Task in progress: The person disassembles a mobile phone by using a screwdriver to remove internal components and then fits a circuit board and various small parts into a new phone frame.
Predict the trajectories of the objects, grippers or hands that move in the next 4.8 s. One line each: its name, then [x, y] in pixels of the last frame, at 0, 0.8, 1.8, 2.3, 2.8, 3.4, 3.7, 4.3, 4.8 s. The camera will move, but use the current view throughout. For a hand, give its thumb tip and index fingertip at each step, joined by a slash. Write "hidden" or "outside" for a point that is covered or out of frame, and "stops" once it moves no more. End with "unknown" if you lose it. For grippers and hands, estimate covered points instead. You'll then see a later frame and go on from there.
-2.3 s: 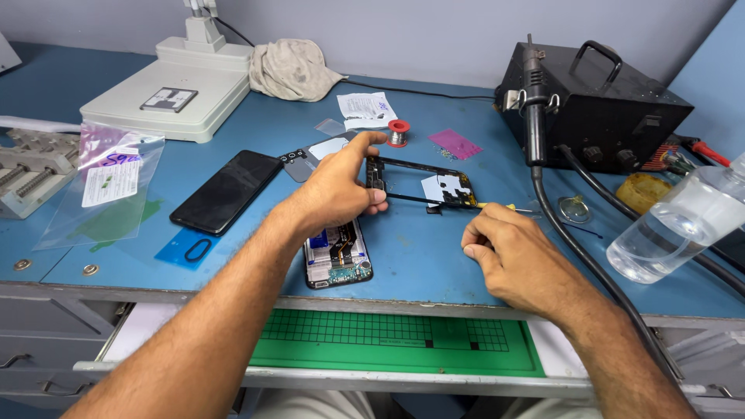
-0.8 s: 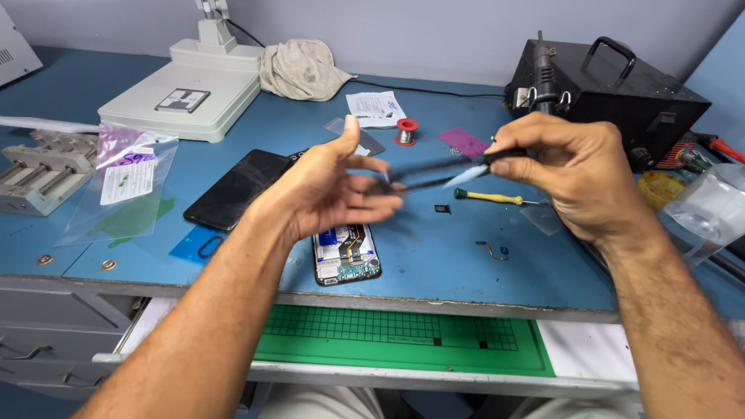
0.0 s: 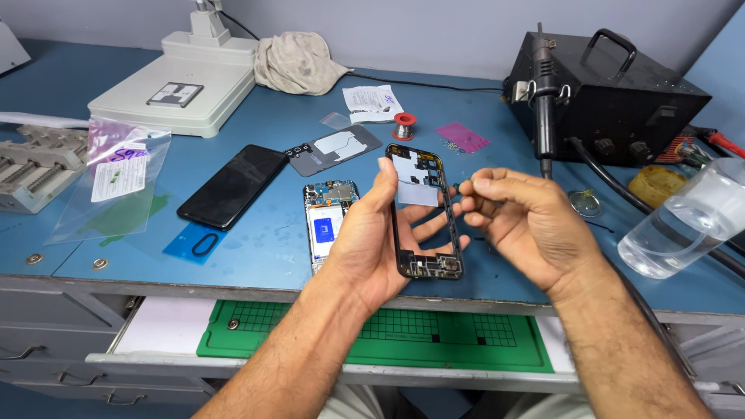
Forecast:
black phone mid-frame: [424, 212] [421, 217] [448, 232] [454, 233] [457, 234] [455, 236] [457, 231] [434, 213] [407, 214]
small button flex cable: [495, 250] [495, 250] [451, 210] hidden hidden hidden hidden hidden [451, 263]
left hand: [380, 159]/[436, 175] [400, 178]/[383, 155] [422, 194]/[410, 168] [435, 204]/[411, 164] [441, 208]/[416, 158] [439, 206]/[419, 162] [439, 198]/[423, 166] [393, 167]/[417, 156] [378, 164]/[399, 157]
right hand: [487, 178]/[477, 182] [507, 239]/[510, 238] [462, 192]/[458, 194] [452, 214]/[450, 207] [449, 205]/[449, 214] [447, 211]/[447, 225] [459, 210]/[452, 228] [468, 231]/[462, 220] [446, 249]/[458, 252]

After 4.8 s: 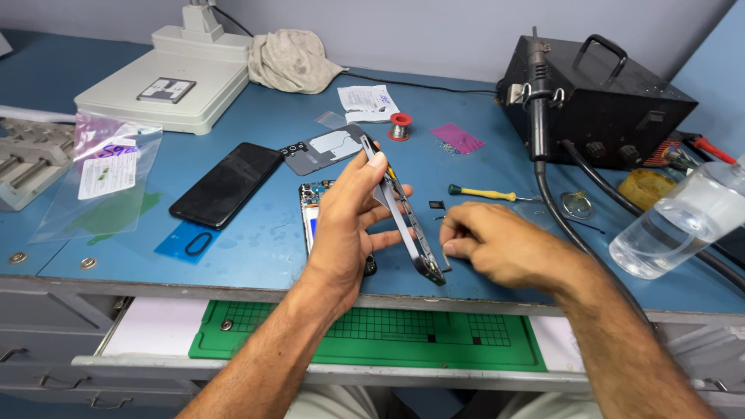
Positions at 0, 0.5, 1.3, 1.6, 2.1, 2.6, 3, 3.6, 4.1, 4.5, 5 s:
black phone mid-frame: [403, 212] [400, 230] [399, 235] [399, 236] [395, 244] [400, 250] [401, 247] [408, 246] [411, 250] [419, 247] [427, 248]
small button flex cable: [446, 261] [439, 226] [432, 222] [430, 223] [425, 225] [421, 227] [418, 216] [416, 215] hidden hidden hidden
left hand: [374, 161]/[394, 155] [395, 169]/[428, 201] [391, 170]/[423, 208] [391, 170]/[427, 207] [394, 189]/[430, 217] [410, 210]/[418, 200] [400, 185]/[418, 218] [396, 187]/[410, 204] [401, 190]/[413, 204] [404, 188]/[412, 196] [412, 191]/[411, 187]
right hand: [440, 247]/[452, 250] [446, 210]/[438, 216] [438, 223]/[416, 217] [436, 249]/[427, 241] [436, 252]/[430, 249] [437, 251]/[428, 244] [456, 219]/[456, 209] [449, 222]/[451, 220] [446, 226]/[451, 228] [455, 222]/[451, 214] [459, 224]/[452, 215]

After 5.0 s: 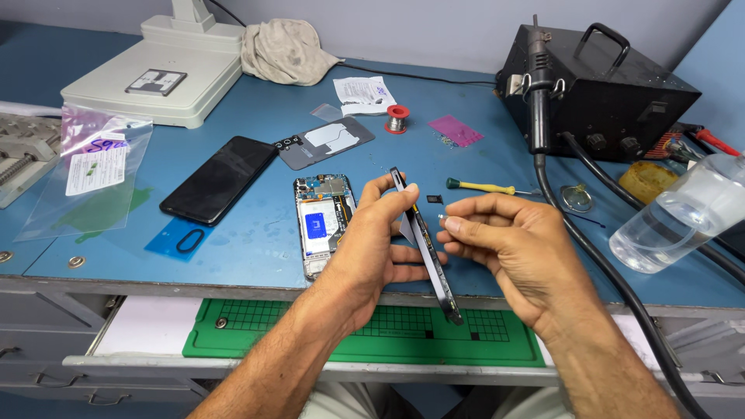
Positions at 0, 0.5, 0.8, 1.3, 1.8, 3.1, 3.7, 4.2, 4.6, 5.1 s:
black phone mid-frame: [426, 246] [425, 243] [436, 232] [457, 234] [458, 235] [447, 236] [447, 244] [443, 247] [445, 248] [438, 241]
left hand: [411, 188]/[409, 184] [409, 187]/[407, 183] [417, 178]/[404, 176] [438, 178]/[414, 167] [438, 181]/[413, 167] [429, 182]/[410, 172] [439, 189]/[416, 173] [435, 190]/[419, 176] [437, 192]/[424, 178] [427, 187]/[419, 172]
right hand: [458, 222]/[452, 212] [465, 220]/[457, 206] [467, 219]/[459, 215] [472, 216]/[464, 219] [463, 220]/[456, 213] [452, 233]/[440, 225] [449, 238]/[440, 233] [449, 238]/[445, 236] [448, 235]/[449, 235] [450, 226]/[446, 223]

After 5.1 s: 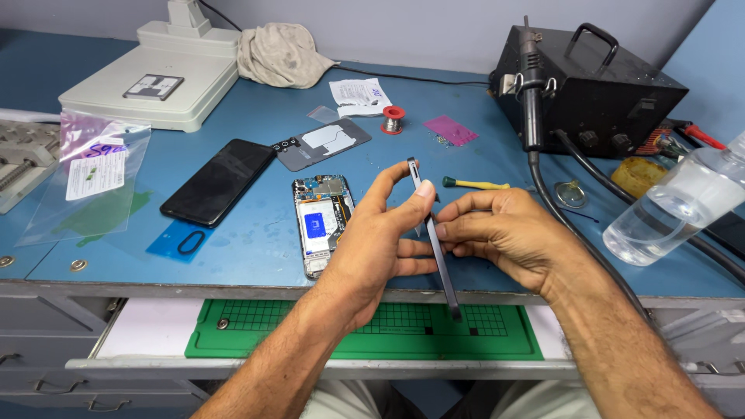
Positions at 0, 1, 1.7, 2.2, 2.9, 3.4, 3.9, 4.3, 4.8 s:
black phone mid-frame: [434, 237] [422, 196] [384, 171] [358, 200] [364, 235] [350, 229] [351, 230] [342, 236] [359, 201]
opened phone body with battery and circuit board: [322, 223] [322, 223] [322, 223] [322, 223] [362, 235] [352, 226] [343, 239] [339, 233] [356, 203]
left hand: [423, 184]/[415, 170] [370, 150]/[385, 135] [286, 204]/[246, 189] [279, 159]/[258, 141] [301, 201]/[263, 181] [357, 248]/[368, 304] [338, 240]/[380, 284] [354, 258]/[371, 278] [368, 252]/[388, 269]
right hand: [447, 224]/[442, 221] [480, 177]/[440, 223] [396, 203]/[421, 189] [350, 247]/[401, 188] [385, 281]/[413, 207] [370, 288]/[413, 188] [369, 291]/[420, 194] [361, 297]/[402, 202] [427, 230]/[411, 246]

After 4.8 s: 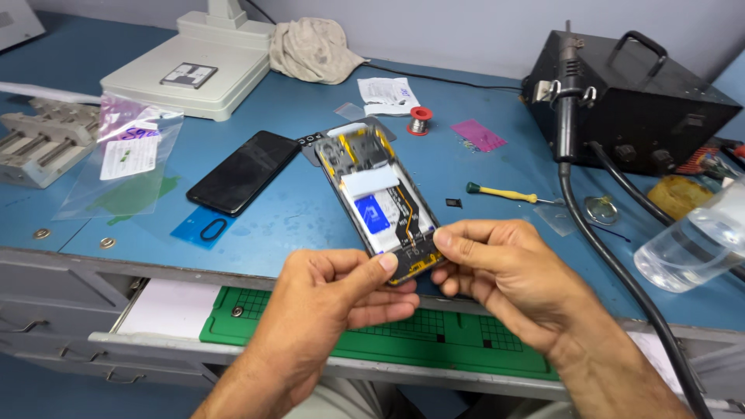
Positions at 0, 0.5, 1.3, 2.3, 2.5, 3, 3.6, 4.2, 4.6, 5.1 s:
black phone mid-frame: [380, 203] [399, 195] [408, 216] [433, 264] [439, 267] [436, 272] [433, 254] stops
opened phone body with battery and circuit board: [381, 208] [401, 203] [409, 225] [433, 272] [439, 274] [437, 281] [434, 263] [431, 264] [431, 263] [427, 268]
left hand: [386, 256]/[405, 274] [394, 233]/[401, 248] [387, 213]/[404, 216] [411, 255]/[426, 268] [397, 220]/[419, 247] [388, 178]/[405, 208] [381, 167]/[404, 194] [404, 237]/[412, 196] [413, 231]/[414, 196] [410, 237]/[405, 196]
right hand: [448, 237]/[430, 252] [454, 234]/[440, 247] [459, 216]/[433, 235] [434, 171]/[417, 195] [436, 173]/[420, 198] [435, 174]/[414, 199] [418, 212]/[410, 216] [426, 214]/[412, 215] [421, 213]/[411, 217] [427, 213]/[413, 216]

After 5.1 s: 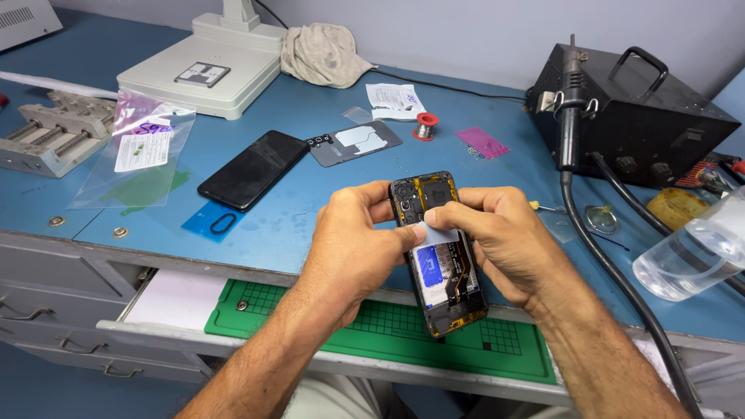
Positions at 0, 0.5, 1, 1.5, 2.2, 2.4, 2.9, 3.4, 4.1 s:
black phone mid-frame: [438, 254] [437, 255] [438, 256] [439, 259] [441, 262] [435, 255] [420, 246] [420, 250] [431, 245]
opened phone body with battery and circuit board: [439, 261] [439, 262] [440, 263] [440, 264] [442, 268] [436, 260] [421, 251] [421, 254] [437, 247]
left hand: [419, 234]/[415, 195] [421, 237]/[416, 194] [423, 238]/[415, 196] [422, 240]/[418, 201] [422, 244]/[420, 202] [411, 238]/[391, 187] [405, 242]/[375, 188] [402, 228]/[371, 193] [365, 208]/[356, 235]
right hand: [437, 212]/[422, 215] [434, 212]/[422, 215] [432, 213]/[425, 224] [431, 214]/[426, 227] [432, 217]/[429, 227] [444, 214]/[425, 216] [436, 254]/[429, 215] [442, 256]/[426, 222] [457, 298]/[433, 209]

